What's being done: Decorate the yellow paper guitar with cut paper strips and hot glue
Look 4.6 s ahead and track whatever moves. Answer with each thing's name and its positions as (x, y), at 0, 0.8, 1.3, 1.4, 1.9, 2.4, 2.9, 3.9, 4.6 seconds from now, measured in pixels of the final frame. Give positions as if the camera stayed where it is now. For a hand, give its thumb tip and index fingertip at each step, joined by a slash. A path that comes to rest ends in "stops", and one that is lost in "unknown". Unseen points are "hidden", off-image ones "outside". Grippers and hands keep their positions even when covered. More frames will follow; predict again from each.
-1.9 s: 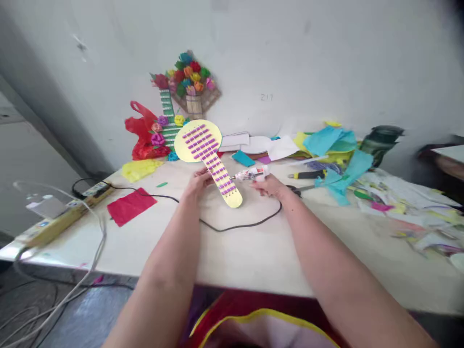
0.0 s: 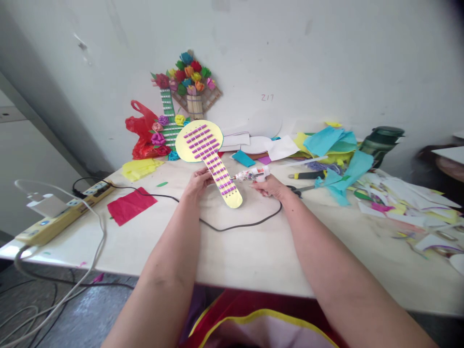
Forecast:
yellow paper guitar with purple strips: (208, 156) (211, 156) (208, 155) (206, 156) (198, 155) (199, 154) (197, 151) (198, 154) (203, 162)
white hot glue gun: (254, 173) (255, 173) (256, 173) (256, 173) (270, 166) (260, 164) (248, 168) (270, 164) (270, 164)
right hand: (249, 186)/(257, 188) (249, 186)/(257, 187) (249, 185)/(257, 187) (249, 185)/(258, 186) (256, 172)/(260, 174) (251, 175)/(252, 175) (247, 179)/(248, 180) (257, 169)/(259, 168) (257, 162)/(258, 166)

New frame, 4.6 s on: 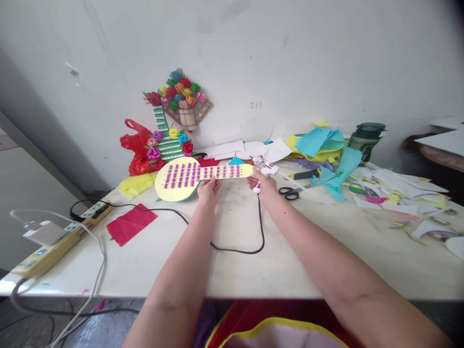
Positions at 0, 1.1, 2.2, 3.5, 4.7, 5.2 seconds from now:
yellow paper guitar with purple strips: (200, 173) (212, 169) (223, 164) (225, 155) (229, 154) (241, 161)
white hot glue gun: (265, 168) (278, 172) (285, 170) (261, 170) (260, 171) (255, 181)
left hand: (216, 177)/(212, 179) (218, 179)/(218, 175) (204, 180)/(209, 182) (208, 176)/(212, 179) (212, 174)/(215, 179) (221, 175)/(222, 181)
right hand: (253, 168)/(254, 172) (263, 174)/(267, 172) (272, 169)/(275, 169) (250, 177)/(253, 177) (247, 177)/(251, 177) (254, 171)/(257, 173)

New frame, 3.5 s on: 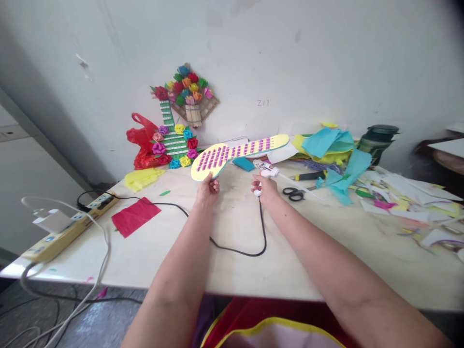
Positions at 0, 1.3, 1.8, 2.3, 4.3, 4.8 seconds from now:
yellow paper guitar with purple strips: (230, 153) (235, 151) (246, 159) (222, 148) (258, 168) (258, 168)
white hot glue gun: (266, 169) (265, 170) (259, 180) hidden (253, 181) (253, 181)
left hand: (212, 173)/(216, 176) (216, 171)/(219, 176) (225, 172)/(226, 179) (207, 167)/(210, 172) unknown

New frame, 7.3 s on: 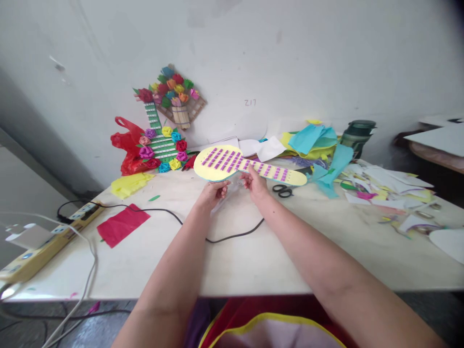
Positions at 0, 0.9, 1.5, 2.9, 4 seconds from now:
yellow paper guitar with purple strips: (242, 164) (244, 163) (246, 162) (246, 162) (257, 157)
left hand: (228, 183)/(230, 184) (228, 185)/(230, 181) (224, 183)/(226, 183) (220, 182)/(219, 185) (207, 177)/(206, 174)
right hand: (250, 164)/(243, 172) (251, 163)/(245, 170) (253, 162)/(247, 170) (253, 163)/(248, 169) (263, 158)/(255, 164)

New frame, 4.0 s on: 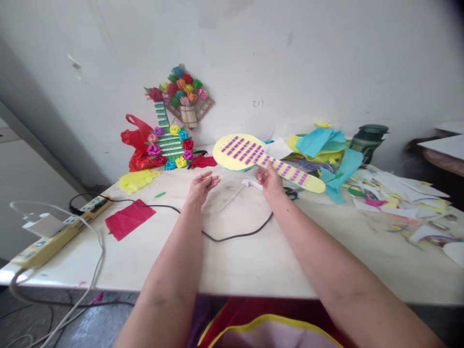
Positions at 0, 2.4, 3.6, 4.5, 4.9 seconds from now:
yellow paper guitar with purple strips: (263, 159) (238, 150) (234, 148) (216, 140) (220, 137)
black-handled scissors: (293, 192) (293, 192) (283, 195) (234, 169) (228, 178)
left hand: (213, 176)/(212, 173) (213, 173)/(216, 178) (211, 173)/(214, 177) (205, 169)/(212, 172) (208, 170)/(217, 170)

